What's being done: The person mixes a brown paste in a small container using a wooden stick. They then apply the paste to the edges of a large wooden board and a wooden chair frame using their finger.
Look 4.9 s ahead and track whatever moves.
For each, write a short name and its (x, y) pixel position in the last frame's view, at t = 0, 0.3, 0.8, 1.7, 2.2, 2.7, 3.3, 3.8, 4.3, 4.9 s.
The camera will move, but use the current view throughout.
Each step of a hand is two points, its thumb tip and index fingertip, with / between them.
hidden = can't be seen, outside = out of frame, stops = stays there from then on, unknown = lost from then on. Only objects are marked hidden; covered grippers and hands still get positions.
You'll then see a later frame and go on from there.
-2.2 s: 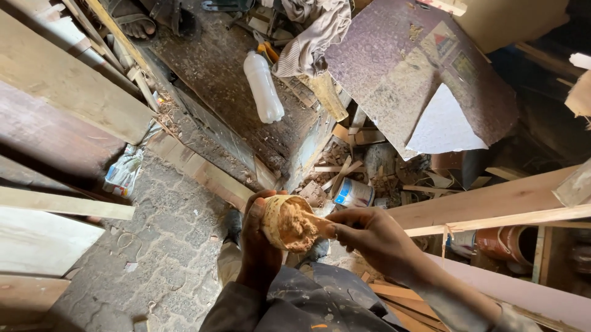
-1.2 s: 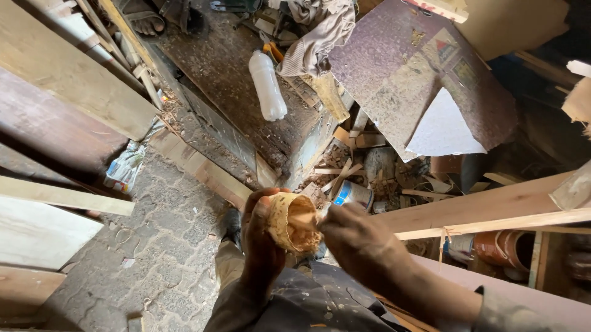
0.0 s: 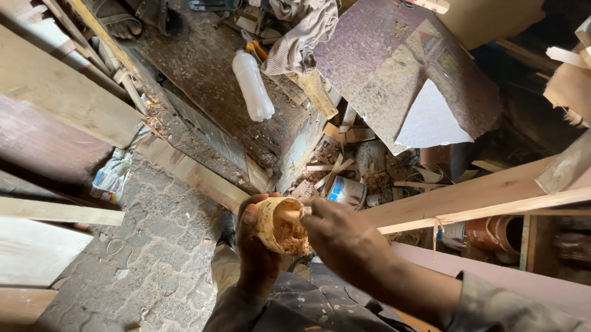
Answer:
small cream container of brown paste: (282, 226) (284, 226) (285, 223) (283, 222) (284, 222) (285, 220) (297, 217) (288, 219) (278, 224) (279, 227)
flat wooden mixing stick: (297, 216) (299, 244) (300, 244) (304, 216) (299, 230) (295, 237) (316, 233) (299, 221) (320, 228) (319, 220)
left hand: (251, 210)/(267, 198) (254, 211)/(270, 198) (256, 209)/(271, 198) (254, 207)/(270, 195) (269, 194)/(277, 192) (269, 187)/(282, 190) (278, 189)/(299, 193) (263, 195)/(284, 193) (275, 213)/(271, 206) (253, 200)/(281, 200)
right hand: (308, 231)/(296, 227) (311, 255)/(310, 265) (306, 253)/(316, 268) (301, 224)/(315, 238) (305, 253)/(313, 252) (289, 244)/(309, 250) (317, 231)/(329, 239) (331, 229)/(306, 218) (358, 225)/(333, 224) (351, 225)/(336, 223)

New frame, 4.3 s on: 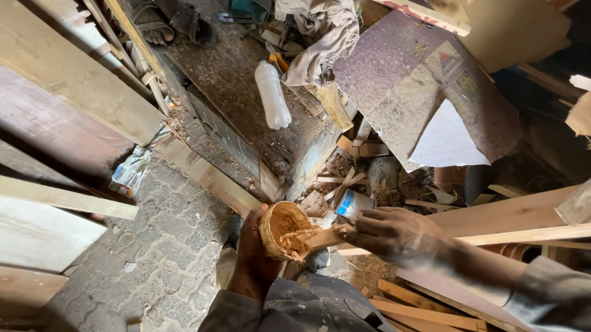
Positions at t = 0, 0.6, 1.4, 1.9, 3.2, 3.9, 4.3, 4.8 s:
small cream container of brown paste: (285, 231) (287, 233) (262, 238) (250, 234) (84, 197) outside outside outside
flat wooden mixing stick: (327, 238) (326, 230) (325, 220) (307, 213) (251, 171) hidden hidden hidden
left hand: (284, 220)/(281, 213) (263, 205)/(290, 208) (249, 219)/(265, 211) (261, 230)/(252, 213) (60, 180)/(90, 177) outside outside outside
right hand: (364, 238)/(340, 235) (357, 238)/(342, 234) (343, 216)/(339, 231) (335, 213)/(326, 206) (263, 182)/(264, 177) (233, 105)/(238, 113) (65, 37)/(29, 59) outside

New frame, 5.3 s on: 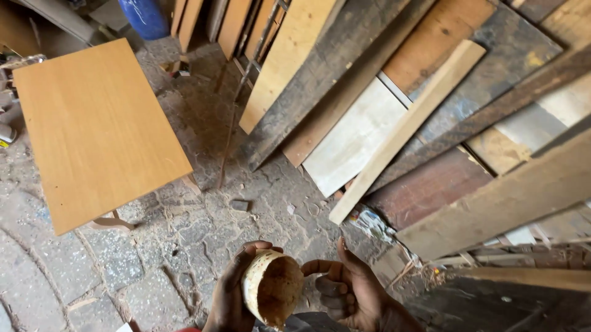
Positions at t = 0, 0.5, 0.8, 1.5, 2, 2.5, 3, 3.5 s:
small cream container of brown paste: (272, 288) (117, 236) (60, 248) outside outside outside outside outside
left hand: (250, 249)/(267, 248) (92, 201)/(113, 201) (25, 224)/(50, 219) outside outside outside outside outside
right hand: (342, 240)/(302, 271) (196, 175)/(169, 207) (235, 205)/(235, 215) outside/(2, 164) outside outside outside outside

